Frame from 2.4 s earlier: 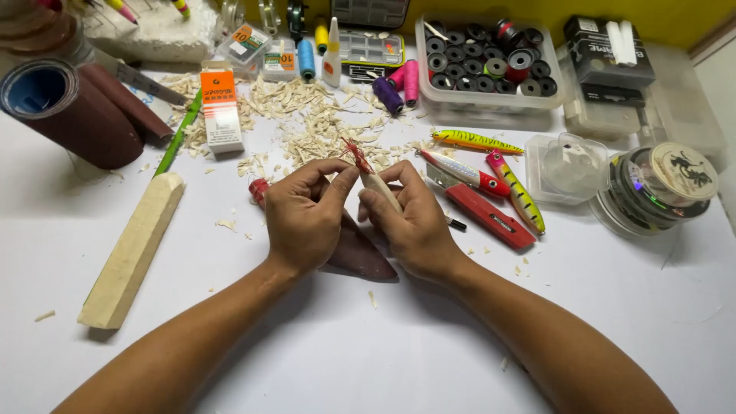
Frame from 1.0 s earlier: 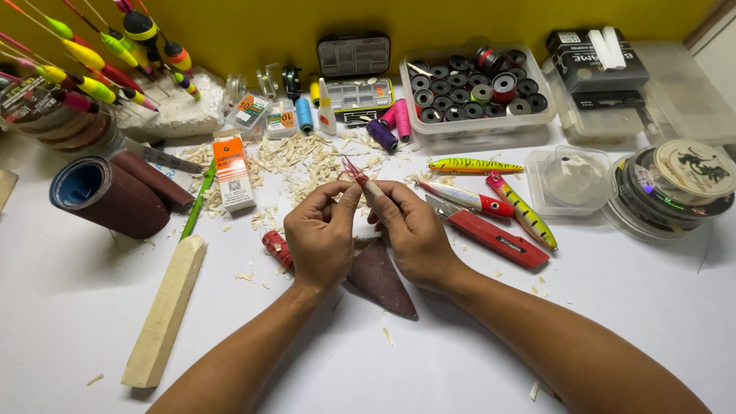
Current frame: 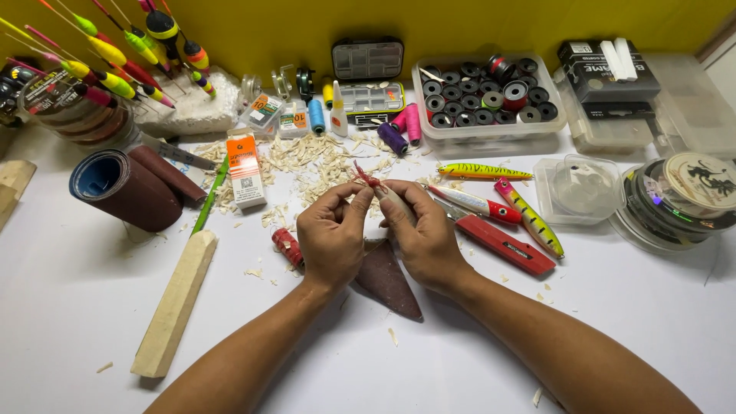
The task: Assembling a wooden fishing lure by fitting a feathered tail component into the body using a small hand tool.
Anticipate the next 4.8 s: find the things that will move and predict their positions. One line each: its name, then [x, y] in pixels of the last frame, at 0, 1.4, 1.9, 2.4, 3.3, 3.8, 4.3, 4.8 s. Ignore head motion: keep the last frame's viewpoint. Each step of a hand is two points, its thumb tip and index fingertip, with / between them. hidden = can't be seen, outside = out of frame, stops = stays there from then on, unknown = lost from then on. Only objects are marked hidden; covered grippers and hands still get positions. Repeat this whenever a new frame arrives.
wooden lure body with red feathered tail: [382, 192] [387, 201] [384, 196] [383, 194] [384, 198] [392, 201] [394, 204] [387, 196]
right hand: [384, 199]/[377, 190] [374, 210]/[381, 192] [394, 192]/[376, 196] [389, 194]/[375, 202] [397, 192]/[374, 199] [379, 209]/[387, 197] [372, 215]/[389, 203] [384, 195]/[375, 209]

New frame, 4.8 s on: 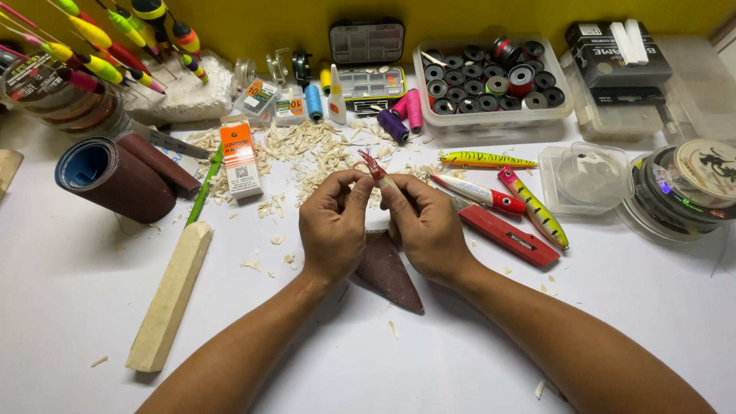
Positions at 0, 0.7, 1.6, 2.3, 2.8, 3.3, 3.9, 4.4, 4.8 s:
right hand: [384, 184]/[375, 198] [390, 182]/[377, 190] [391, 184]/[379, 193] [380, 194]/[381, 194] [376, 202]/[387, 190] [389, 184]/[374, 195] [381, 190]/[379, 199] [384, 194]/[374, 197] [392, 188]/[377, 197]

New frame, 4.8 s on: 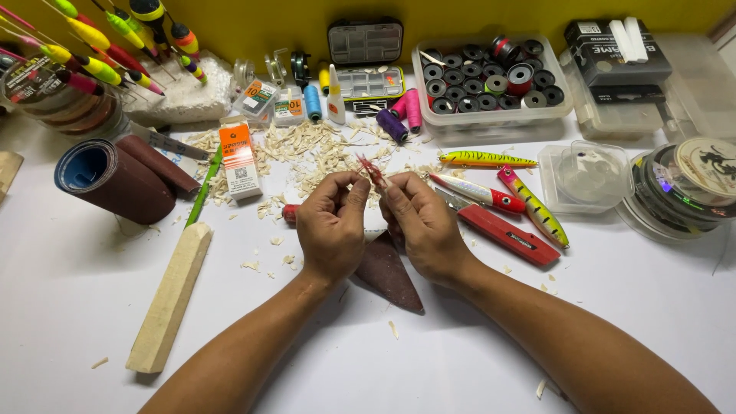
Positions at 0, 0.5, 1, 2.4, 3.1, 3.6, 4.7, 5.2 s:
red thread spool: [291, 214] [291, 214] [291, 214] [300, 201] [306, 196] stops
right hand: [391, 187]/[375, 197] [375, 205]/[386, 194] [393, 182]/[372, 194] [381, 191]/[381, 190] [384, 190]/[381, 198] [377, 205]/[388, 190] [382, 182]/[371, 202] [372, 207]/[384, 189]

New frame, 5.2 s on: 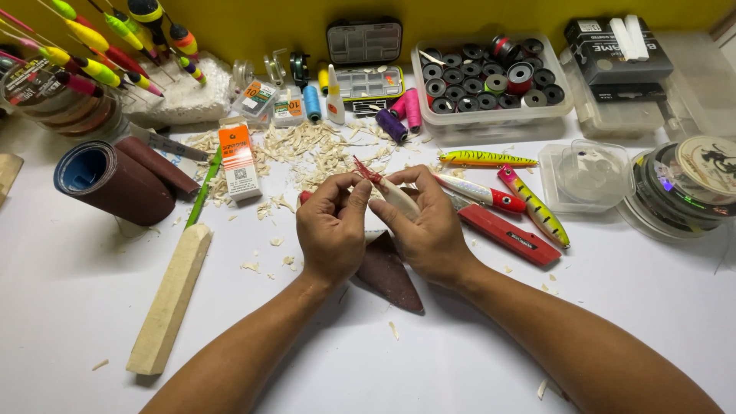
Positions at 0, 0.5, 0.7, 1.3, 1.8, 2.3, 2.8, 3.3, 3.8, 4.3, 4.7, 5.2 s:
right hand: [372, 208]/[384, 190] [389, 182]/[377, 208] [383, 196]/[382, 197] [396, 181]/[376, 192] [392, 186]/[374, 188] [379, 198]/[384, 190] [391, 186]/[371, 189] [389, 184]/[374, 208] [382, 198]/[385, 194] [383, 190]/[370, 199] [377, 206]/[386, 194] [375, 202]/[388, 198]

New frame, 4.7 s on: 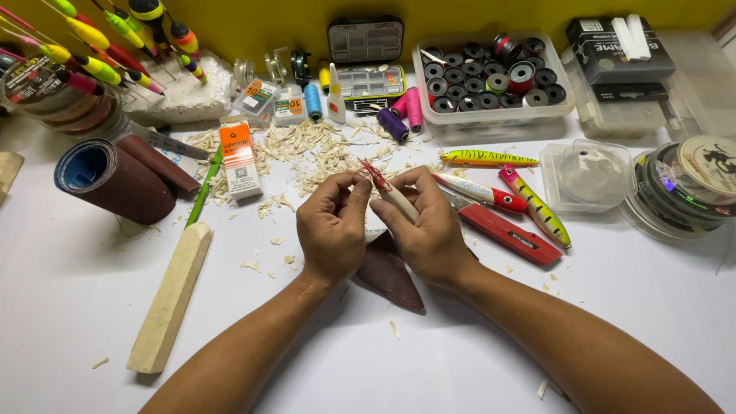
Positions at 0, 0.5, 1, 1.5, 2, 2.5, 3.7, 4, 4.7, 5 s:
wooden lure body with red feathered tail: [392, 194] [395, 198] [396, 189] [392, 189] [388, 187] [392, 193] [396, 200] [392, 192] [394, 189] [404, 185]
red thread spool: hidden hidden hidden hidden hidden hidden [318, 184] [297, 196] stops
right hand: [378, 205]/[387, 193] [376, 201]/[389, 196] [380, 187]/[379, 188] [387, 189]/[380, 188] [385, 184]/[375, 184] [381, 196]/[385, 193] [376, 208]/[393, 202] [379, 196]/[380, 195] [381, 192]/[385, 191] [387, 184]/[398, 183]

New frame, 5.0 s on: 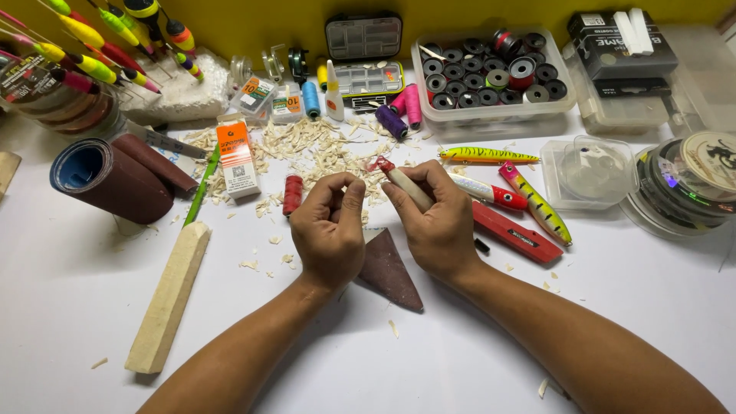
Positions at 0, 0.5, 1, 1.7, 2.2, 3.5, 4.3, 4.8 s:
wooden lure body with red feathered tail: [403, 183] [402, 184] [417, 173] [394, 179] [399, 187] [397, 187] [399, 188] [380, 205]
left hand: [359, 173]/[367, 179] [371, 192]/[378, 198] [372, 187]/[380, 196] [357, 180]/[364, 185] [363, 180]/[368, 178] [384, 196]/[382, 182] [359, 195]/[360, 162] [377, 180]/[349, 179]
right hand: [386, 182]/[397, 181] [383, 182]/[393, 180] [401, 168]/[399, 157] [404, 172]/[385, 183] [391, 194]/[389, 171] [387, 191]/[378, 194] [386, 192]/[388, 202] [378, 219]/[384, 206]

